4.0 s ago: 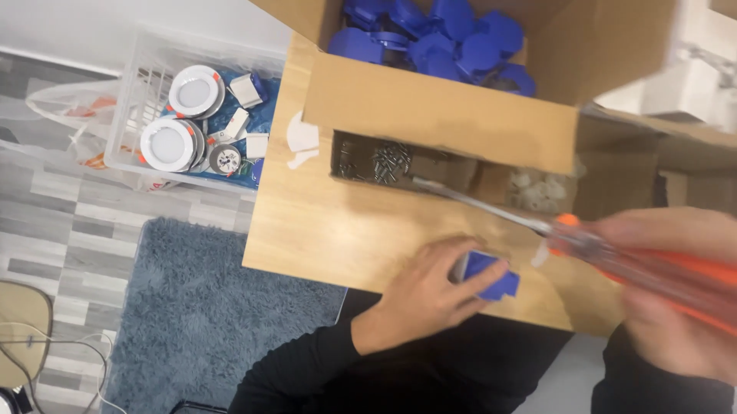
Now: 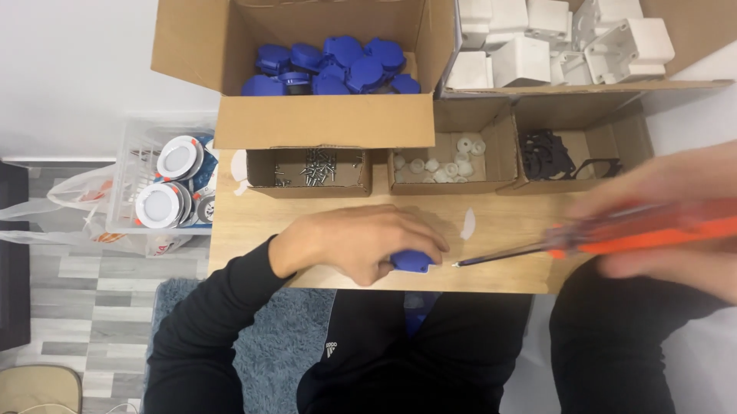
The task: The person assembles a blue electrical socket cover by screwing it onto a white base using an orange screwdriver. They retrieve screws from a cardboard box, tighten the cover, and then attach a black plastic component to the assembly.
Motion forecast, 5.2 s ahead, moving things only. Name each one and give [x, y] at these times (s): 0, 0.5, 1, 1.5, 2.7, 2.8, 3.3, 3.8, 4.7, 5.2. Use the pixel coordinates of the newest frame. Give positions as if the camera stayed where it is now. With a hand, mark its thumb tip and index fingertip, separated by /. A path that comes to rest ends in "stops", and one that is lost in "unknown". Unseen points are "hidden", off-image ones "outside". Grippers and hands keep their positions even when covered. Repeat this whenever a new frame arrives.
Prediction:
orange-handled screwdriver: [599, 238] [577, 199] [557, 191] [534, 192] [532, 199] [531, 195] [538, 196] [524, 202] [525, 192] [539, 193]
blue socket cover on white base: [411, 260] [434, 241] [433, 245] [434, 243] stops
small metal screw: [455, 265] [462, 230] [455, 221] [456, 214] [462, 215] [463, 215] [466, 209] [463, 214] [469, 206] [466, 208]
left hand: [382, 263]/[440, 260] [442, 268]/[442, 226] [439, 272]/[449, 225] [436, 274]/[450, 223] [434, 266]/[452, 219] stops
right hand: [598, 277]/[552, 219] [558, 224]/[549, 181] [544, 226]/[544, 155] [548, 201]/[537, 118] [518, 227]/[525, 177] [510, 223]/[534, 173] [564, 191]/[522, 141] [494, 233]/[527, 180] [483, 229]/[505, 148] [540, 213]/[525, 134]

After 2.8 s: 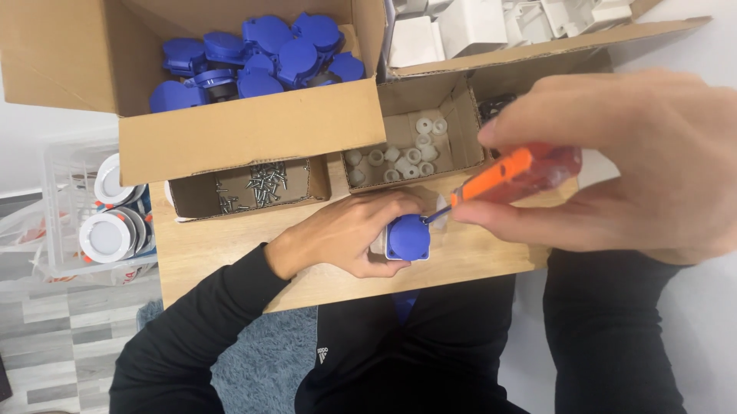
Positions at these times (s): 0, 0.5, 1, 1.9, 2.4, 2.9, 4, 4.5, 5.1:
orange-handled screwdriver: [497, 186] [504, 195] [491, 196] [488, 193] [504, 192] [485, 194] [516, 213] [504, 213] [513, 209]
right hand: [478, 222]/[498, 160] [533, 182]/[476, 135] [462, 238]/[491, 169] [448, 241]/[459, 143] [510, 210]/[479, 127] [465, 259]/[450, 152] [551, 205]/[472, 180] [454, 247]/[471, 199] [510, 247]/[474, 184]

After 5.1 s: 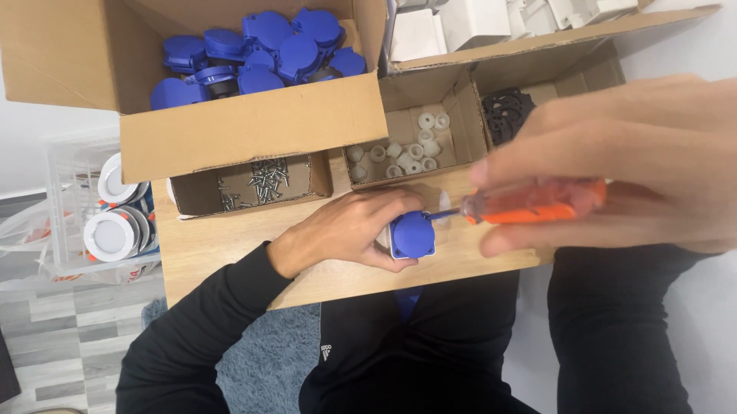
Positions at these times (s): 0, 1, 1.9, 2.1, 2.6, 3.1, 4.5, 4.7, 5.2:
orange-handled screwdriver: [512, 206] [531, 191] [326, 185] [344, 173] [360, 167] [418, 164] [525, 273] [523, 272] [546, 271]
small metal screw: hidden hidden hidden hidden hidden [247, 196] [370, 289] [373, 290] [398, 305]
left hand: [415, 264]/[422, 207] [419, 262]/[430, 205] [417, 259]/[409, 222] [418, 262]/[430, 209] [423, 265]/[431, 212] [432, 312]/[419, 269] [374, 298]/[364, 295] [376, 297]/[367, 296] [405, 343]/[396, 316]
right hand: [511, 244]/[473, 181] [519, 198]/[518, 157] [332, 206]/[329, 184] [354, 195]/[339, 176] [366, 185]/[379, 182] [455, 171]/[493, 126] [587, 281]/[617, 265] [586, 277]/[611, 263] [598, 265]/[642, 225]

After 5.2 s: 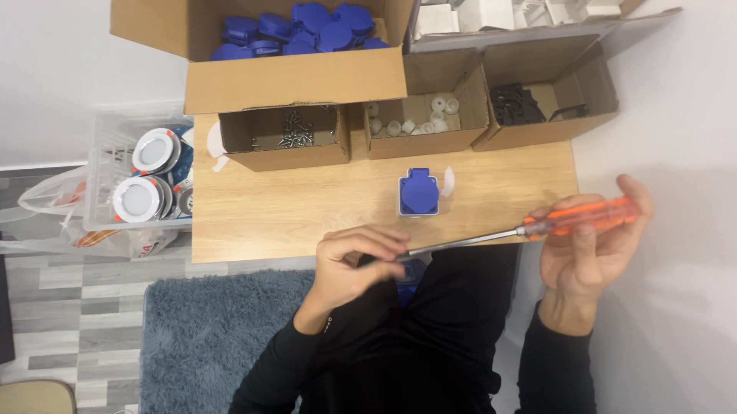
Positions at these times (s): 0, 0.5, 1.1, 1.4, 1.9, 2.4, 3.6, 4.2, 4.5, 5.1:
orange-handled screwdriver: [532, 229] [571, 204] [555, 173] [534, 178] [537, 180] [531, 184] [533, 194] [532, 193] [532, 189] [520, 182]
blue socket cover on white base: [418, 193] [419, 193] [418, 211] stops
small metal screw: [397, 256] [433, 235] [437, 207] [434, 205] stops
left hand: [401, 278]/[395, 253] [416, 226]/[432, 190] [421, 236]/[425, 198] stops
right hand: [578, 220]/[616, 186] [608, 200]/[698, 156] [579, 174]/[678, 116] [546, 192]/[631, 120] [487, 189]/[588, 117] [521, 201]/[587, 132] [479, 206]/[571, 145] [512, 211]/[568, 167] [475, 208]/[567, 136] [509, 204]/[561, 137]

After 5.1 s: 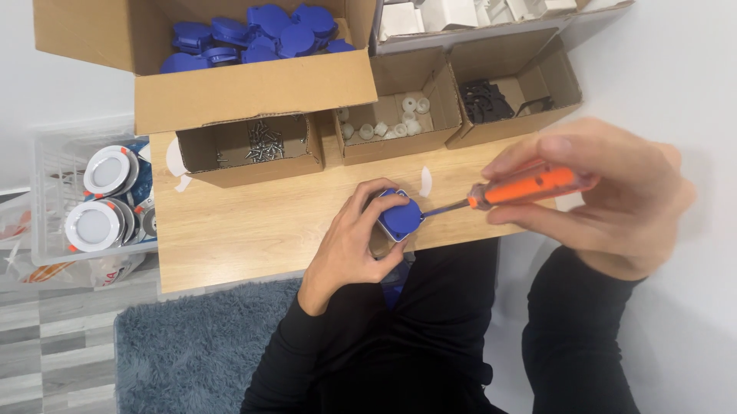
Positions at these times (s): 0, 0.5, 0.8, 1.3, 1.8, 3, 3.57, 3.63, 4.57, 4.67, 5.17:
orange-handled screwdriver: [507, 191] [506, 177] [507, 183] [502, 188] [503, 191] [496, 190] [499, 193] [499, 191] [565, 174] [572, 165] [366, 138]
right hand: [496, 211]/[547, 147] [512, 207]/[542, 116] [497, 209]/[542, 130] [487, 201]/[521, 131] [476, 206]/[524, 174] [457, 191]/[511, 145] [496, 213]/[529, 149] [480, 216]/[531, 145] [573, 177]/[585, 156] [597, 175]/[590, 166] [375, 144]/[393, 120]

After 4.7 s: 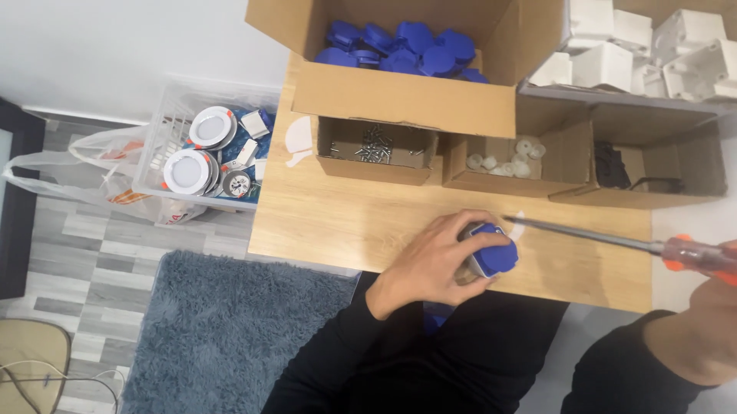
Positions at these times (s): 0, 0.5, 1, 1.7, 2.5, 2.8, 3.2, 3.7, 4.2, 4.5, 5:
orange-handled screwdriver: [668, 251] [499, 169] [457, 162] [550, 197] [580, 283] [574, 279] [570, 273] [578, 274] [672, 287] [723, 284] [706, 267]
small metal screw: hidden hidden hidden [416, 143] [438, 241] [429, 248] [436, 249] [444, 257] [492, 299] [554, 294] [573, 285]
left hand: [494, 285]/[506, 242] [496, 270]/[496, 227] [495, 267]/[491, 227] [501, 276]/[491, 222] [441, 246]/[444, 232] [431, 249]/[436, 240] [434, 258]/[434, 250] [439, 264]/[439, 258] [491, 306]/[499, 279] [501, 278]/[528, 245] [499, 283]/[514, 240]
right hand: [697, 270]/[689, 258] [503, 176]/[538, 160] [449, 173]/[491, 164] [599, 221]/[661, 223] [651, 312]/[695, 307] [648, 294]/[682, 292] [643, 284]/[672, 281] [645, 288]/[683, 280] outside outside [732, 259]/outside

